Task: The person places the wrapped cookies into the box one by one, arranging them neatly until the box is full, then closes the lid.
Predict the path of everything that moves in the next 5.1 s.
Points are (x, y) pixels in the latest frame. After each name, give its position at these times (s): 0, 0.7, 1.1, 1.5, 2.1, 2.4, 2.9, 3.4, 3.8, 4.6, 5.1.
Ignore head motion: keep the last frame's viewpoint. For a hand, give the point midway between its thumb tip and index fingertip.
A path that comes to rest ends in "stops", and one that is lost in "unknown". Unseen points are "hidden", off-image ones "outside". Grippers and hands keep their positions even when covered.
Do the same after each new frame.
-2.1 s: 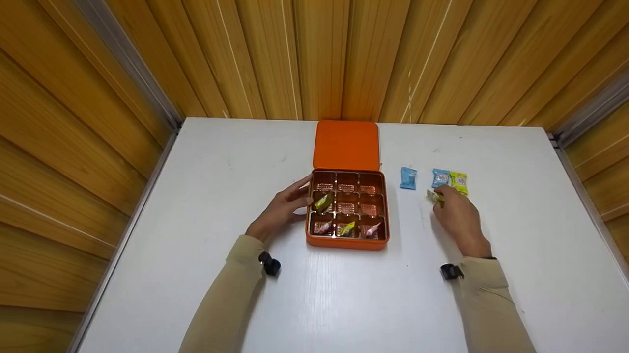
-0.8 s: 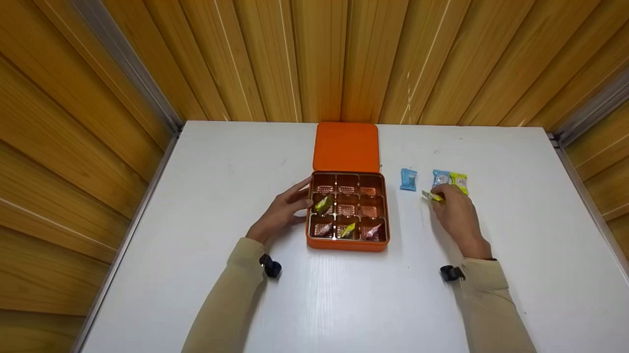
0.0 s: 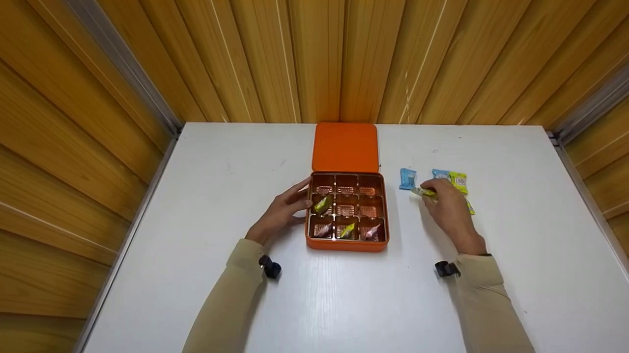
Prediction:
yellow-green wrapped cookie: (425, 192) (414, 186) (403, 183) (395, 182) (385, 184) (378, 186) (370, 188) (362, 191) (355, 195) (348, 201) (347, 203)
right hand: (428, 197) (417, 190) (405, 186) (397, 185) (385, 189) (379, 191) (371, 194) (362, 199) (355, 202) (350, 208) (348, 210)

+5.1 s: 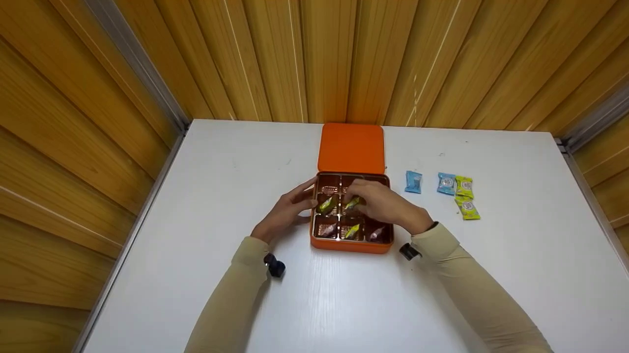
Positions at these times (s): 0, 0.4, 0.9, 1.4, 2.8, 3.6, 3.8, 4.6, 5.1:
right hand: (353, 211) (353, 211) (353, 211) (353, 211) (371, 203) (398, 194) (404, 193) (433, 194) (444, 195)

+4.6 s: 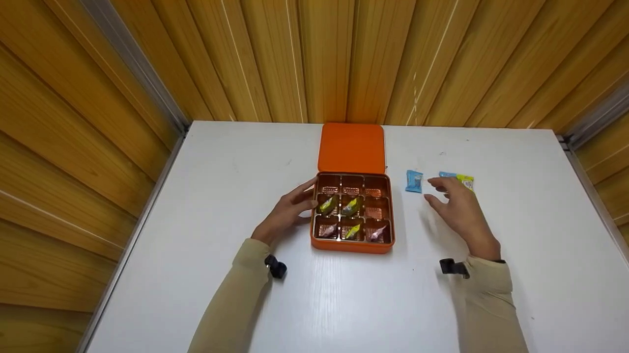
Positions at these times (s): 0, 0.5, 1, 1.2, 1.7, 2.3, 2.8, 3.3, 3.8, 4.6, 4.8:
right hand: (434, 193) (445, 194) (457, 195) (463, 197) (470, 200) (470, 204) (473, 207) stops

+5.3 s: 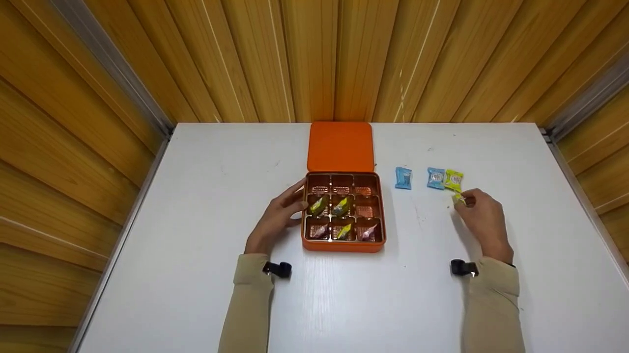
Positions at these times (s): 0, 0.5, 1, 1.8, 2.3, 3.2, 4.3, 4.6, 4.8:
yellow-green wrapped cookie: (459, 198) (458, 199) (460, 200) (456, 198) (442, 193) (424, 186) (396, 188) (390, 190) (386, 192)
right hand: (464, 203) (463, 203) (466, 205) (458, 202) (446, 196) (426, 190) (399, 193) (393, 196) (389, 198)

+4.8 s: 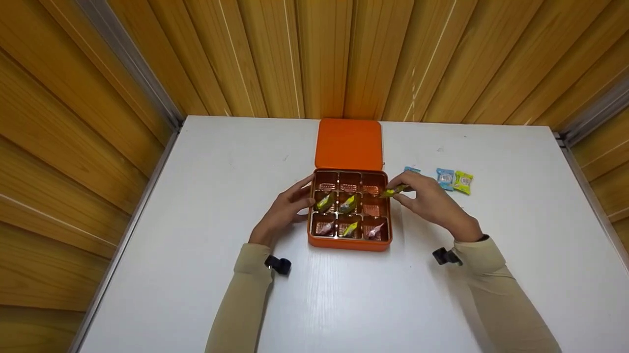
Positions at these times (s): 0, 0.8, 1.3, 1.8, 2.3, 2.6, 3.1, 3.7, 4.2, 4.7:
yellow-green wrapped cookie: (394, 191) (380, 200) (377, 203) stops
right hand: (397, 197) (384, 208) (381, 211) stops

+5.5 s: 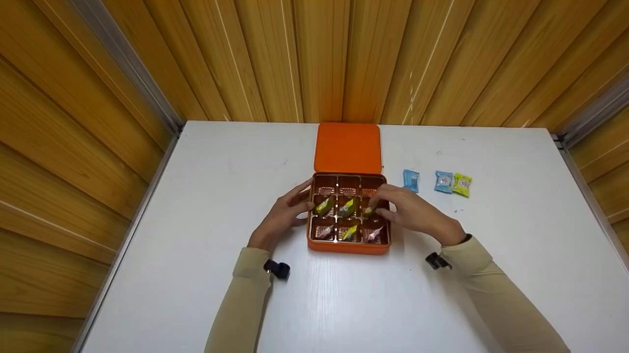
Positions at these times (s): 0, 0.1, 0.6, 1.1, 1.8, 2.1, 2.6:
right hand: (379, 215) (379, 214) (383, 208) (386, 207) (389, 206) (391, 204) (398, 200)

